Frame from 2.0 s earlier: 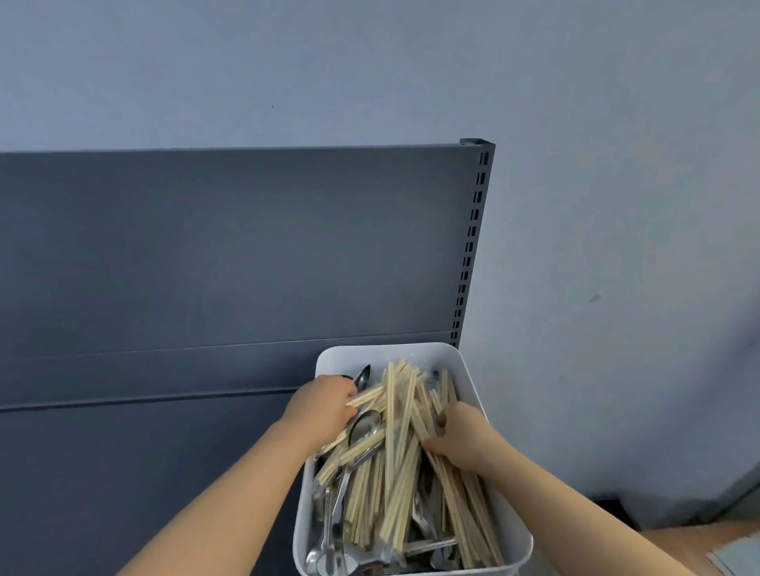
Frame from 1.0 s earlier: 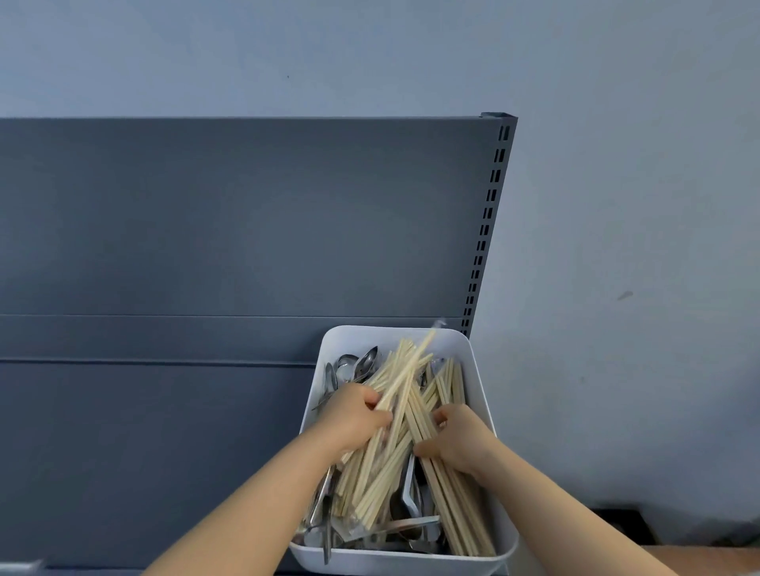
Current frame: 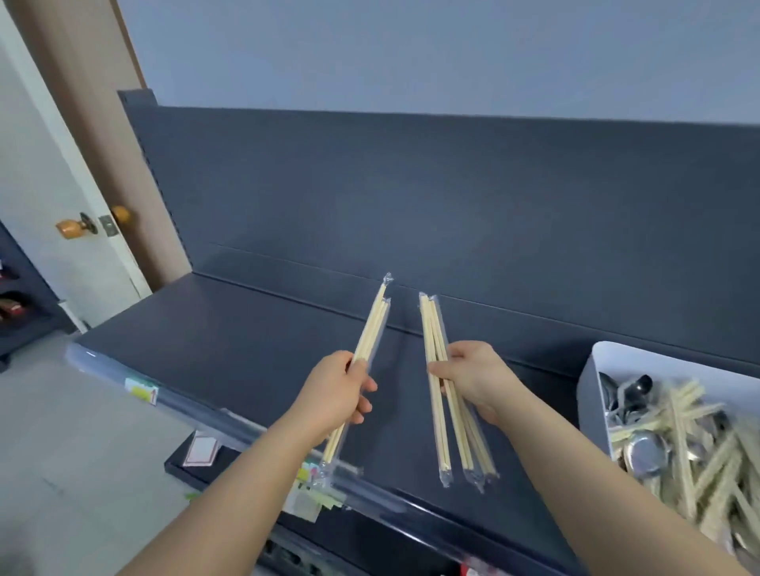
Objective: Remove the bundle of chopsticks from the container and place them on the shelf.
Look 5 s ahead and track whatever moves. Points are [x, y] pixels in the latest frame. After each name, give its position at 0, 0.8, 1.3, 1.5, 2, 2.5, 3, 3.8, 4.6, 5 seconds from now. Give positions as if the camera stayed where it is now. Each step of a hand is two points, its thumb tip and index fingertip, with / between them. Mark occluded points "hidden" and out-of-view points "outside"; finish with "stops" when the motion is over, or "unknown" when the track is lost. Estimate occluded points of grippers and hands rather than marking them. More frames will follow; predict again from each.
bundle of wrapped wooden chopsticks: [359, 371] [326, 359] [337, 365] [340, 368] [342, 369] [336, 365] stops
bundle of wrapped wooden chopsticks: [451, 390] [385, 390] [382, 383] [378, 379] [373, 372] stops
bundle of wrapped wooden chopsticks: hidden hidden hidden hidden hidden hidden hidden [653, 438] [660, 432] [641, 386]
left hand: [358, 357]/[366, 374] [321, 361]/[325, 350] [330, 351]/[322, 338] [329, 359]/[342, 332] [337, 361]/[346, 346] [440, 384]/[450, 370] [738, 486]/[713, 456] [688, 444]/[682, 436] [689, 445]/[699, 447] [690, 394]/[701, 391]
right hand: [432, 367]/[444, 375] [369, 369]/[381, 370] [361, 370]/[374, 357] [364, 374]/[365, 365] [368, 371]/[369, 371] [497, 423]/[516, 404] outside outside outside outside

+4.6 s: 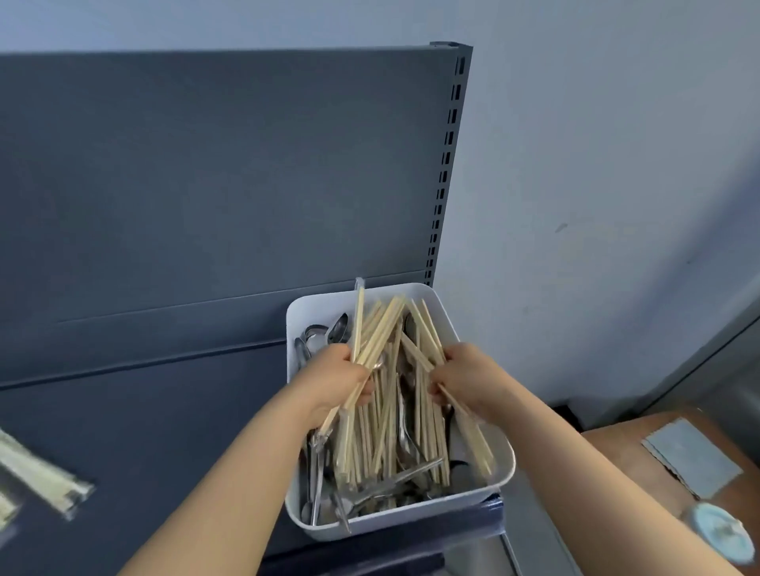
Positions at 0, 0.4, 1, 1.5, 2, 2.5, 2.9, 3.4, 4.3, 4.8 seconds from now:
bundle of wrapped wooden chopsticks: [360, 362] [320, 339] outside outside outside outside outside stops
bundle of wrapped wooden chopsticks: [445, 386] [415, 325] [111, 427] [22, 481] [20, 490] outside outside stops
left hand: [360, 374]/[368, 371] [324, 343]/[335, 334] outside outside outside outside outside [239, 463]/[257, 443] [388, 399]/[371, 376] [377, 398]/[369, 395]
right hand: [442, 382]/[433, 381] [405, 338]/[400, 334] [85, 433]/[75, 441] outside [8, 470]/[23, 453] outside outside/[47, 467] [337, 492]/[360, 466] [412, 393]/[431, 392] [424, 387]/[430, 392]

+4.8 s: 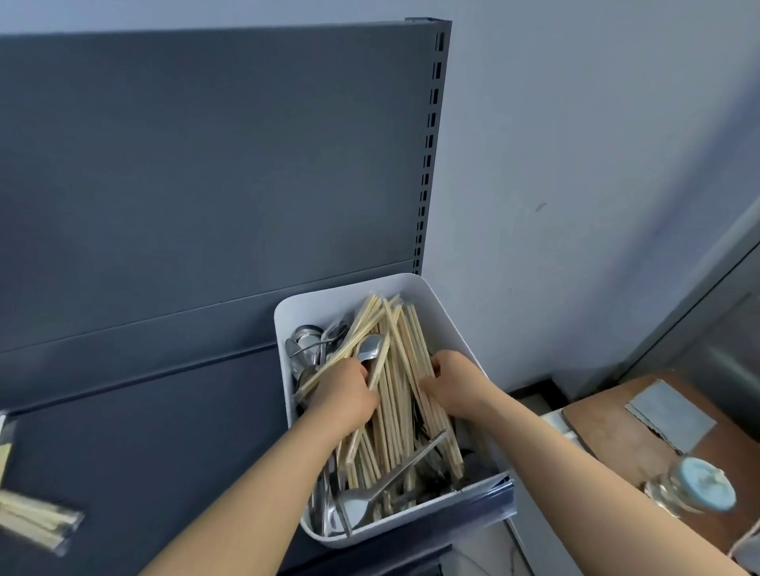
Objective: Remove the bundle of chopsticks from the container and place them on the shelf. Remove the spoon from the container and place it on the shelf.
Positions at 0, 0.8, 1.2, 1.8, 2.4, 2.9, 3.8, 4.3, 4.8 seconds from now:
bundle of wrapped wooden chopsticks: [370, 392] [372, 391] [379, 365] [203, 347] outside outside outside outside outside
bundle of wrapped wooden chopsticks: [425, 386] [421, 349] [440, 332] [285, 311] outside [4, 544] outside stops
left hand: [378, 394]/[370, 393] [386, 372]/[365, 390] [400, 350]/[395, 342] [196, 322]/[214, 322] outside outside outside [126, 531]/[155, 472] [375, 417]/[350, 407]
right hand: [424, 378]/[431, 382] [419, 353]/[414, 355] [437, 338]/[427, 338] [285, 310]/[278, 314] outside [6, 521]/[4, 530] outside [247, 518]/[280, 473] [458, 397]/[459, 383]

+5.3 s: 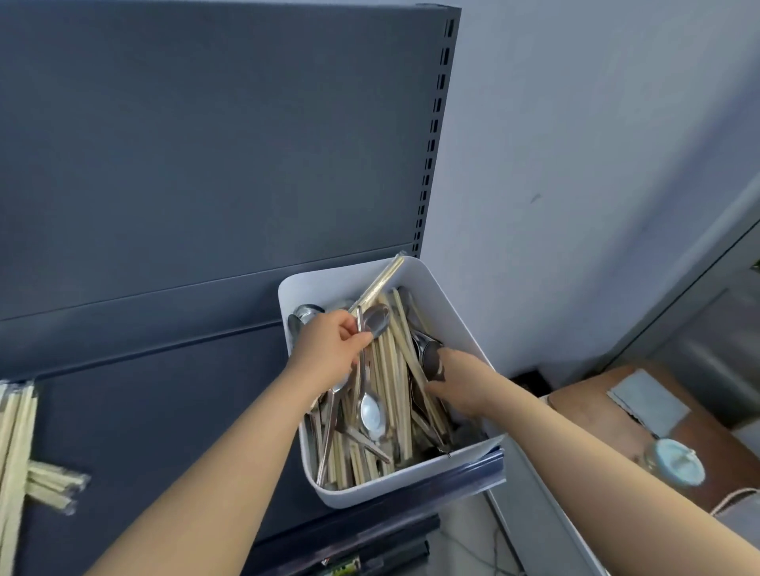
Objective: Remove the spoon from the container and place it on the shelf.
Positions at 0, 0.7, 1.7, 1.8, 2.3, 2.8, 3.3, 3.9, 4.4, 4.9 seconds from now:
pair of metal spoons: [366, 374] [324, 353] [355, 397] [361, 402] [374, 411] [348, 375] [296, 404] [281, 393] outside outside
pair of metal spoons: hidden [376, 316] [407, 379] [406, 379] [405, 383] [394, 384] [355, 431] [389, 347] [151, 420] outside
left hand: [368, 332]/[360, 336] [331, 310]/[326, 318] [333, 384]/[328, 397] [330, 392]/[332, 405] [376, 418]/[349, 413] [336, 359]/[343, 385] [296, 382]/[302, 412] [279, 361]/[292, 393] outside/[18, 542] outside
right hand: [427, 383]/[433, 373] [385, 311]/[384, 318] [404, 351]/[408, 356] [403, 350]/[406, 356] [408, 381]/[397, 358] [386, 378]/[380, 369] [356, 451]/[352, 430] [378, 358]/[371, 365] [135, 438]/[122, 436] outside

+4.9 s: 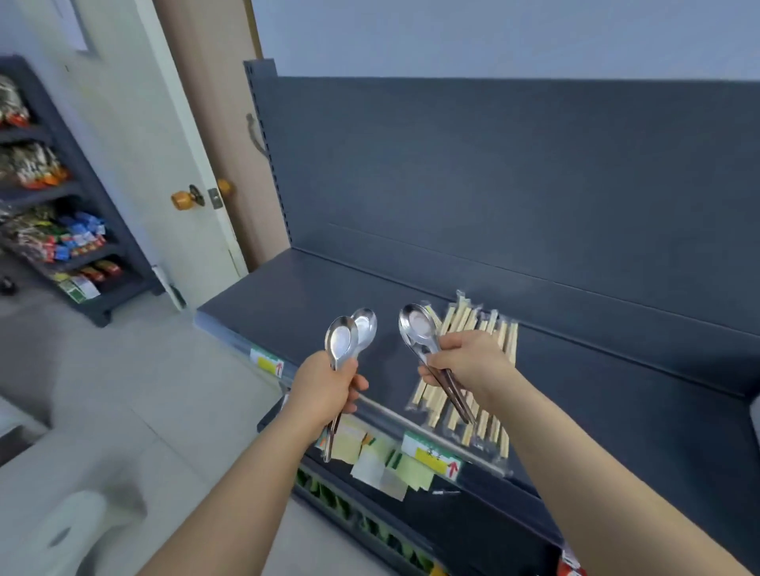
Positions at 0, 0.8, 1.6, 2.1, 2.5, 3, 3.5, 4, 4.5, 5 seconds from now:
pair of metal spoons: [341, 366] [309, 294] [309, 289] [301, 288] stops
pair of metal spoons: [436, 360] [345, 301] [326, 295] stops
left hand: [348, 358]/[359, 376] [304, 288]/[303, 296] [308, 276]/[304, 275] [404, 326]/[413, 318] [688, 529]/[698, 497] outside outside outside outside outside
right hand: [431, 365]/[426, 361] [344, 302]/[348, 305] [331, 291]/[336, 297] [436, 353]/[455, 349] outside outside outside outside outside outside

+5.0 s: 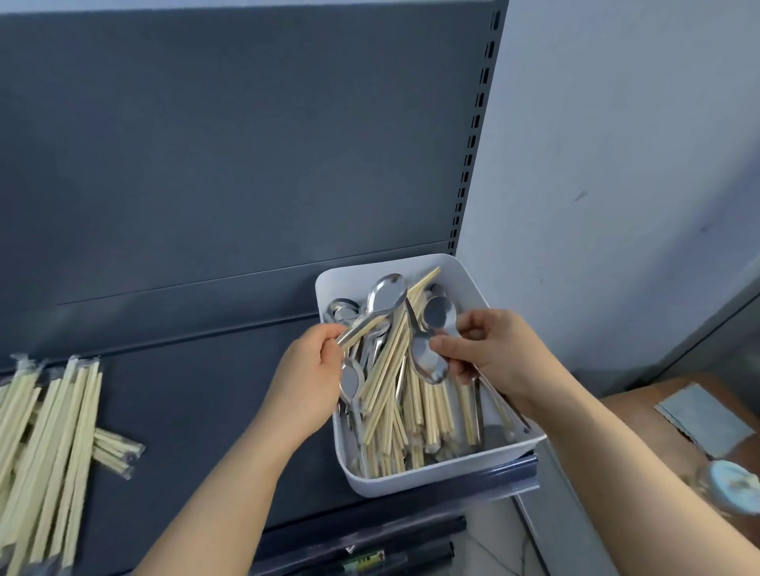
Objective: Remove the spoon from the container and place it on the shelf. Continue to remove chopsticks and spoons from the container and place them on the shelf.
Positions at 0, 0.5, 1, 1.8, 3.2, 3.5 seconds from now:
single metal spoon: [362, 323] [90, 436] outside outside outside outside
pair of metal spoons: [445, 347] [206, 411] outside outside outside outside
left hand: [329, 336]/[351, 328] [74, 464]/[109, 437] outside outside outside outside
right hand: [431, 343]/[450, 343] [200, 394]/[213, 398] outside outside outside outside

